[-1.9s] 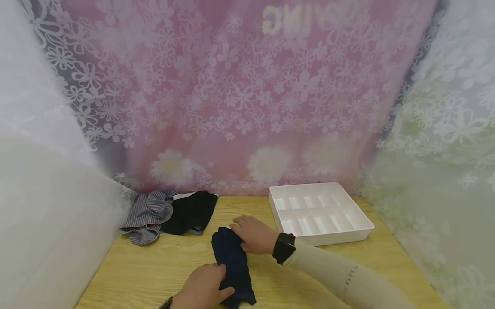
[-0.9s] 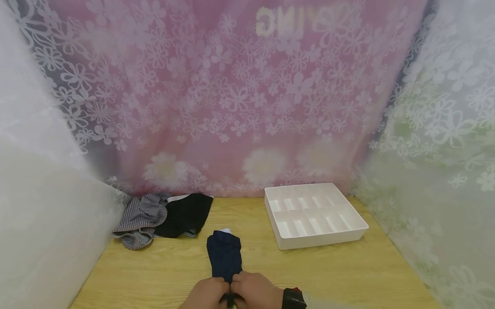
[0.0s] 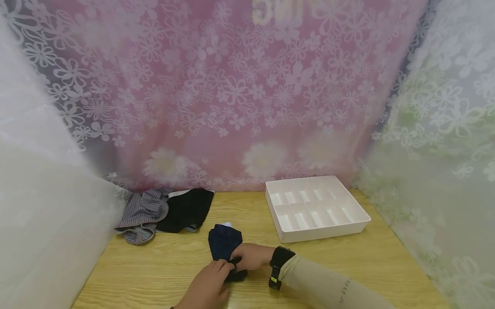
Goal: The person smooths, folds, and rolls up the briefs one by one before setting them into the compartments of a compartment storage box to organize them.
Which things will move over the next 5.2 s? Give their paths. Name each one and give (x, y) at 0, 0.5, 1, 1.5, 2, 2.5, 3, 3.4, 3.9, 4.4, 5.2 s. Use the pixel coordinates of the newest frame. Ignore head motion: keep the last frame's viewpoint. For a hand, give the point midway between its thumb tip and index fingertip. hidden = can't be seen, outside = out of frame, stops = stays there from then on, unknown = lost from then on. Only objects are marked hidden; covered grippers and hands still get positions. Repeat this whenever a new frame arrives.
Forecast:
left hand: (235, 277) (232, 266) (229, 267) (232, 263) (229, 261) (229, 257) (229, 258) (230, 256) (229, 259) (225, 249) (228, 254)
right hand: (237, 271) (235, 276) (236, 267) (235, 262) (234, 263) (232, 254) (233, 259) (232, 251) (231, 253) (231, 257) (232, 252)

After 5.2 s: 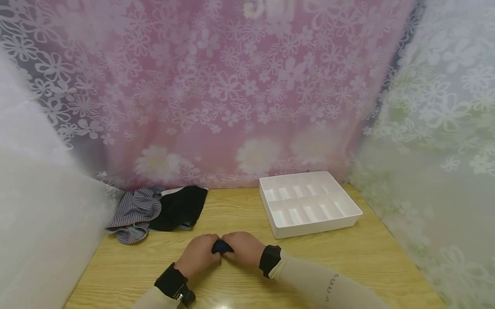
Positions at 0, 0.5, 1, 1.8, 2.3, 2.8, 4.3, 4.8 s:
navy blue briefs: (221, 247) (219, 242) (217, 204) (265, 172) (266, 184) hidden (269, 193) (269, 193)
left hand: (222, 251) (224, 246) (217, 192) (242, 178) (244, 184) (246, 190) (197, 204) (187, 212)
right hand: (226, 249) (227, 243) (227, 206) (272, 176) (274, 187) unknown

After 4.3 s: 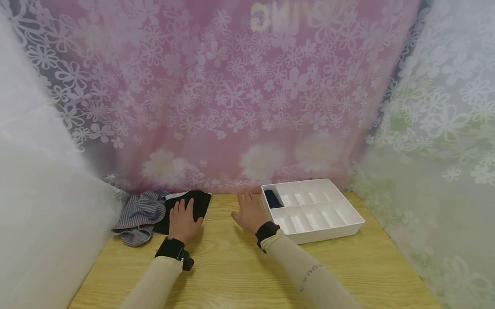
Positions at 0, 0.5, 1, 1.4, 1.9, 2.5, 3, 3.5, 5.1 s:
black briefs with white trim: (186, 210) (185, 210) (188, 215) (206, 228) (218, 247) (233, 271) (232, 271) (226, 269) (223, 259)
left hand: (200, 207) (191, 216) (194, 227) (213, 244) (230, 267) (224, 252) (216, 251) (217, 240) unknown
right hand: (239, 202) (234, 211) (234, 230) (237, 226) (243, 234) (248, 234) (241, 243) (235, 241) (257, 255)

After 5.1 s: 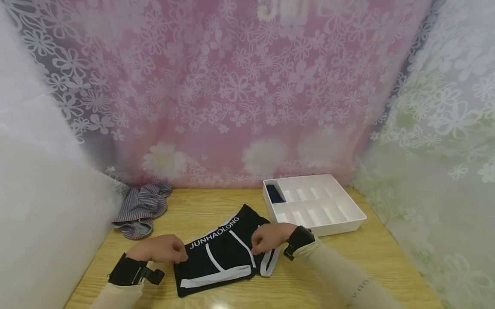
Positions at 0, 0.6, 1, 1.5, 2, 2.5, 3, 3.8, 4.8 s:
right hand: (259, 251) (245, 227) (251, 234) (254, 249) (251, 245) (254, 253) (248, 221) (232, 220) unknown

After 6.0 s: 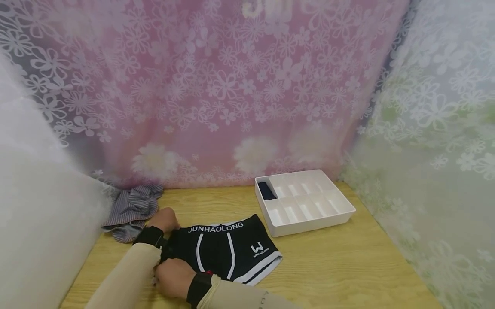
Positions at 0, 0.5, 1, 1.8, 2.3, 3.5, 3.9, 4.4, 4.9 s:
black briefs with white trim: (216, 252) (226, 247) (231, 257) (244, 243) (248, 250) (233, 245) (222, 245) stops
left hand: (181, 227) (194, 207) (217, 194) (240, 192) (243, 215) (225, 241) (216, 238) (218, 250) (216, 250)
right hand: (163, 282) (188, 254) (230, 235) (266, 231) (278, 236) (249, 253) (239, 250) (241, 243) (241, 244)

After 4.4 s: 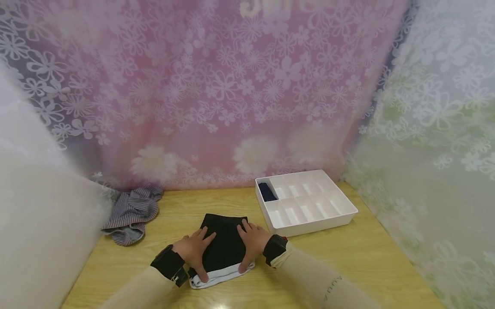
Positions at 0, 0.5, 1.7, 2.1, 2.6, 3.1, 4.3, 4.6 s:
left hand: (217, 253) (215, 253) (218, 274) (217, 275) (216, 275) (201, 257) (207, 239) (212, 254)
right hand: (241, 245) (241, 246) (245, 246) (246, 233) (247, 234) (252, 249) (244, 249) (245, 257)

